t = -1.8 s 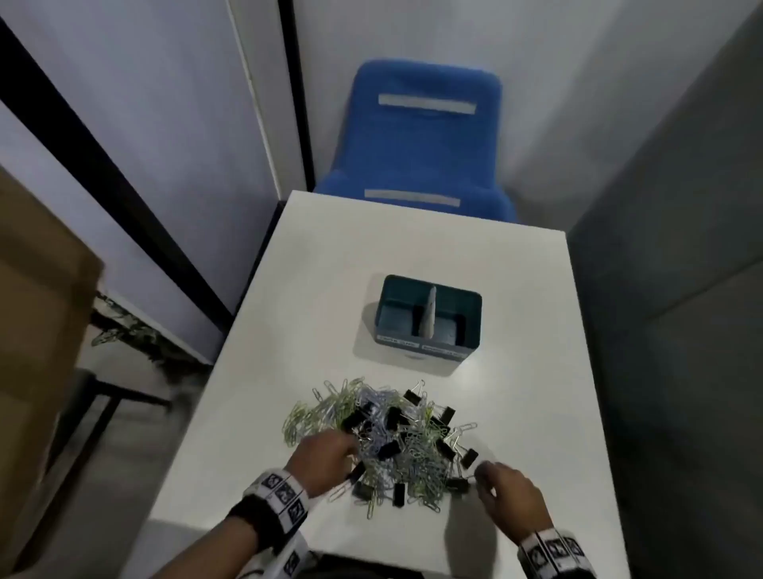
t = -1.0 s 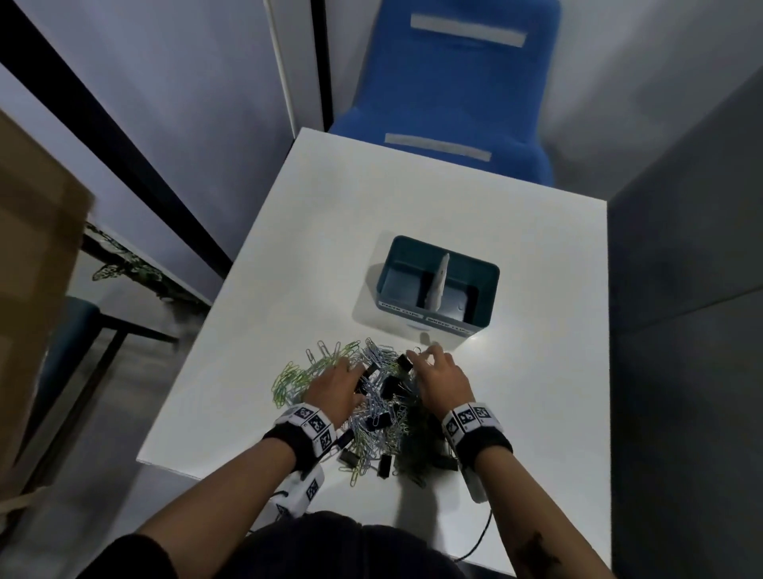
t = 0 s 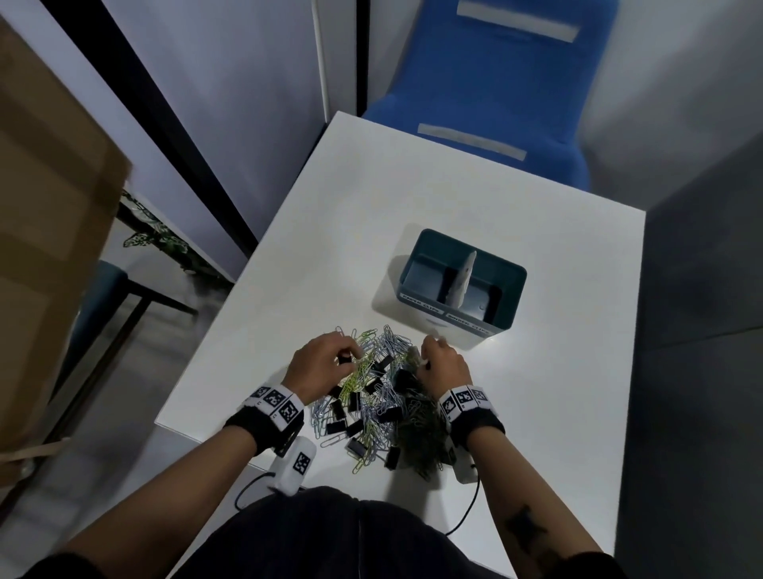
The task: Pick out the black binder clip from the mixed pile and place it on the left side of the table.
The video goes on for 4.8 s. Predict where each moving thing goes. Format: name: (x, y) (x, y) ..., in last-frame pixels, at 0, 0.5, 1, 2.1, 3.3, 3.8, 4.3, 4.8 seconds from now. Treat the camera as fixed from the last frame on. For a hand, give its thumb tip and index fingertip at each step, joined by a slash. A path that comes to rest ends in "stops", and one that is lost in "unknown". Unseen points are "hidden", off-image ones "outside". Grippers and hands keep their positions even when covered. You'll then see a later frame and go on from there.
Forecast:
black binder clip: (345, 357) (303, 336) (281, 332) stops
black binder clip: hidden (328, 388) (328, 388) (349, 391) (342, 369) (270, 368) stops
black binder clip: (426, 364) (443, 373) (515, 396) (519, 418) stops
black binder clip: (452, 461) (452, 461) (452, 461) (458, 454) (463, 454) (459, 460) (492, 466) hidden
left hand: (357, 365)/(360, 356) (308, 329)/(309, 323) (277, 336)/(275, 320) (346, 407)/(350, 383) (334, 367)/(354, 350) (259, 371)/(273, 364) (356, 392)/(373, 379) (436, 451)/(454, 428)
right hand: (420, 360)/(425, 356) (448, 377)/(435, 353) (502, 396)/(503, 385) (452, 463)/(465, 445) (503, 439)/(507, 427) (455, 472)/(464, 458) (497, 479)/(496, 466) (463, 451)/(467, 440)

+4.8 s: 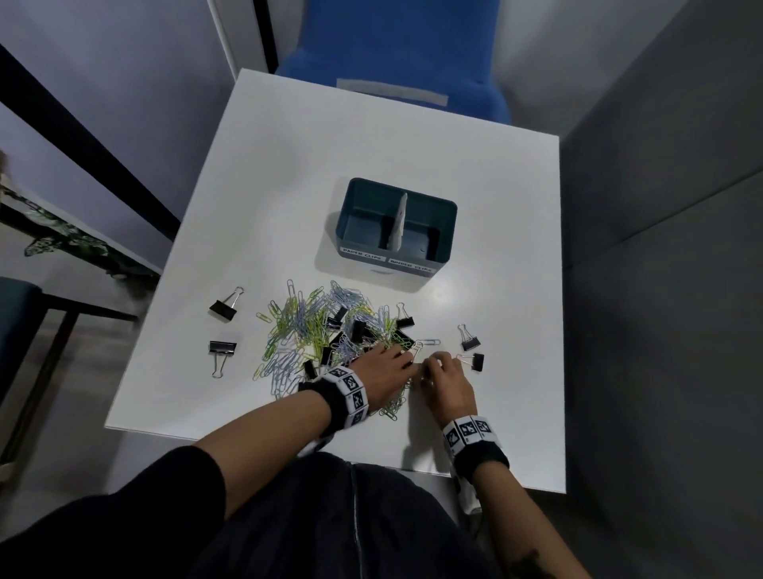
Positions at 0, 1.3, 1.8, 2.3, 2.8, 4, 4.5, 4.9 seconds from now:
black binder clip: hidden (285, 304) (258, 341) (233, 377) stops
black binder clip: (308, 386) (308, 386) (308, 386) (308, 386) (319, 372) (230, 316) (211, 334) (209, 337)
black binder clip: (404, 322) (404, 322) (408, 319) (420, 312) (461, 337) (454, 326) stops
black binder clip: hidden (395, 331) (395, 331) (395, 331) (395, 331) (404, 340) (431, 332) (441, 352)
left hand: (400, 388)/(413, 364) (295, 307)/(298, 301) (226, 334)/(235, 339) (303, 395)/(309, 359) (321, 378)/(321, 359) (233, 321)/(235, 310) (205, 344)/(209, 328) (332, 343)/(338, 324)
right hand: (425, 384)/(427, 373) (431, 353)/(430, 336) (415, 327)/(406, 306) (420, 319)/(422, 309) (458, 349)/(462, 335) (401, 354)/(401, 330) (412, 341)/(418, 327) (379, 338)/(373, 322)

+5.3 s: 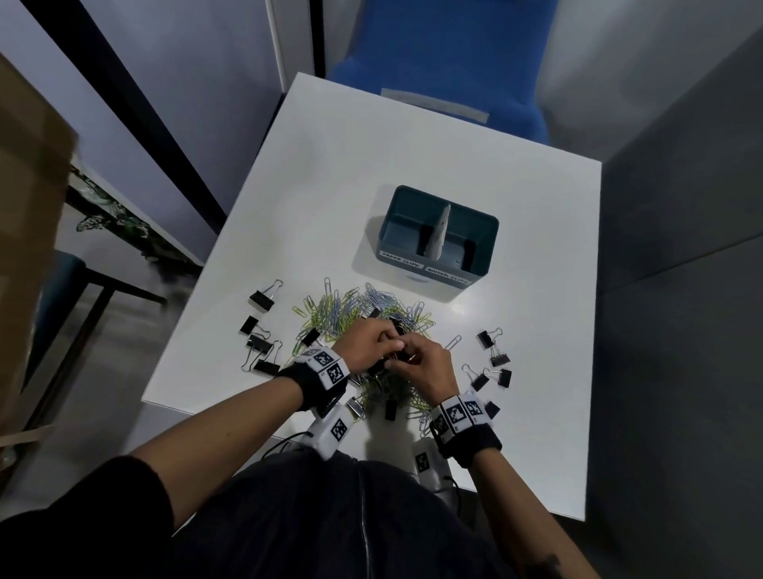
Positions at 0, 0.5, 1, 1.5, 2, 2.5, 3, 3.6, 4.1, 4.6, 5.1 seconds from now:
black binder clip: (310, 337) (310, 334) (311, 331) (325, 338) (328, 337) (332, 335) (247, 319) (251, 325) stops
black binder clip: (403, 355) (446, 346) (503, 363) (501, 375) (501, 375) (501, 375) (501, 375) hidden hidden hidden hidden
black binder clip: (390, 409) (390, 409) (390, 409) (390, 409) (389, 414) (449, 389) (507, 392) hidden hidden hidden hidden
black binder clip: hidden hidden hidden hidden hidden hidden hidden hidden hidden (461, 356) (519, 353)
left hand: (401, 345)/(396, 345) (363, 341)/(366, 335) (302, 372)/(315, 348) (326, 368)/(335, 341) (343, 367)/(340, 349) (337, 343)/(338, 341) (257, 324)/(260, 320) (275, 338)/(279, 329) (315, 344)/(321, 337) (406, 358)/(409, 349) (429, 396)/(447, 361)
right hand: (385, 365)/(390, 345) (442, 350)/(442, 340) (509, 372)/(508, 360) (417, 402)/(414, 391) (390, 427)/(387, 411) (444, 403)/(444, 382) (498, 395)/(504, 391) (498, 350)/(505, 346) (487, 361)/(487, 358) (438, 366)/(442, 347) (501, 350)/(506, 346)

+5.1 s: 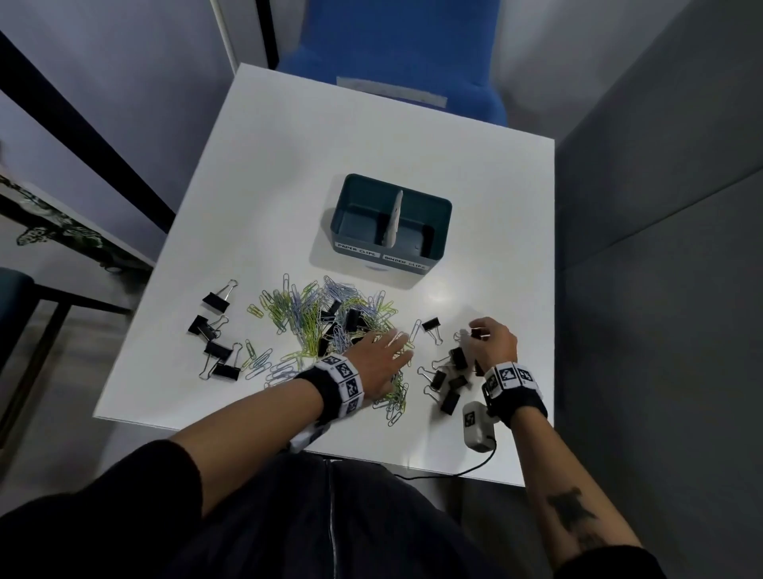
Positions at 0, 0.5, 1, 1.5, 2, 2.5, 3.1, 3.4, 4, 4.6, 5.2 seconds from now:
black binder clip: (430, 325) (444, 326) (452, 326) stops
pile of coloured paper clips: (331, 328) (331, 328) (331, 328) (331, 328) (333, 340) (335, 341) (335, 341) (341, 340) (342, 337) stops
left hand: (394, 384)/(410, 348) (398, 374)/(405, 336) (300, 378)/(315, 346) (218, 384)/(226, 362) (273, 371)/(293, 342) (266, 382)/(274, 348) (286, 404)/(264, 393) (287, 357)/(295, 352) (327, 336)/(315, 295) (325, 327)/(316, 287) (325, 392)/(322, 368)
right hand: (463, 332)/(468, 327) (443, 361)/(436, 329) (448, 397)/(436, 356) (400, 385)/(403, 356) (395, 393)/(386, 357) (403, 420)/(411, 399) (374, 401)/(397, 384) (394, 362)/(408, 353) (363, 350)/(380, 317) (355, 337)/(362, 298) (390, 386)/(395, 358)

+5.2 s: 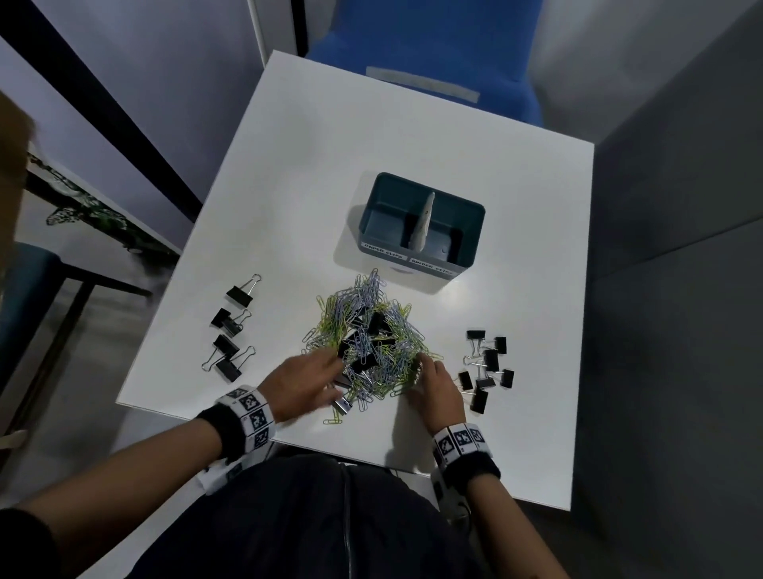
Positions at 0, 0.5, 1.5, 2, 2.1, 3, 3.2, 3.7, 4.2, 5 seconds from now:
black binder clip: hidden hidden hidden hidden hidden hidden hidden hidden (311, 332) (255, 320)
black binder clip: hidden hidden (372, 347) (388, 339) (401, 337) (473, 366) (487, 372) hidden hidden hidden
black binder clip: hidden hidden hidden hidden hidden (406, 338) (406, 336) (410, 322) (456, 336) (494, 357)
black binder clip: (342, 405) (342, 400) (363, 401) stops
left hand: (345, 396)/(342, 371) (332, 413)/(340, 390) (341, 381)/(345, 374) (336, 390)/(349, 359) (336, 387)/(349, 360) (370, 374)/(366, 349) (355, 372)/(367, 343) (330, 361)/(363, 340) (312, 339)/(325, 326) (306, 346)/(312, 331)
right hand: (409, 393)/(416, 364) (387, 395)/(383, 373) (383, 352)/(378, 345) (385, 345)/(394, 341) (396, 342)/(404, 339) (443, 343)/(451, 337) (400, 331)/(419, 326) (401, 329)/(411, 317) (455, 344)/(462, 332) (486, 364)/(499, 350)

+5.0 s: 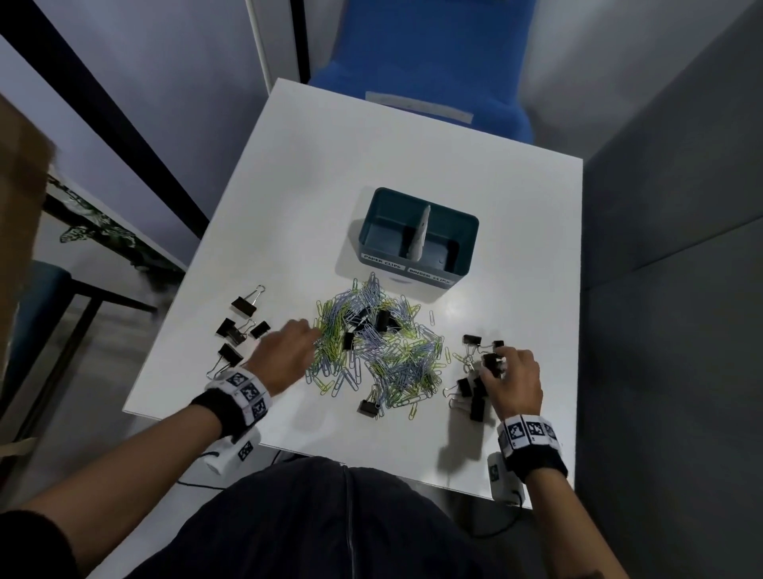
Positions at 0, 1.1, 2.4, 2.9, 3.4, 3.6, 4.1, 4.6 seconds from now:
black binder clip: (348, 341) (324, 328) (262, 346) stops
black binder clip: (368, 408) (386, 391) hidden hidden hidden hidden hidden hidden
black binder clip: (383, 320) (383, 320) (378, 325) (379, 327) (398, 333) (420, 334) (494, 378) hidden
black binder clip: hidden hidden hidden (360, 313) (362, 328) stops
left hand: (308, 353)/(314, 339) (330, 340)/(332, 327) (335, 370)/(344, 349) (345, 347)/(358, 326) (345, 342)/(355, 329) (346, 343)/(353, 330) (343, 356)/(353, 329) (351, 345)/(353, 328)
right hand: (484, 370)/(496, 356) (378, 395)/(375, 388) (384, 337)/(379, 314) (377, 342)/(382, 316) (394, 338)/(398, 332) (414, 342)/(419, 337) (489, 385)/(482, 372) (471, 378)/(473, 359)

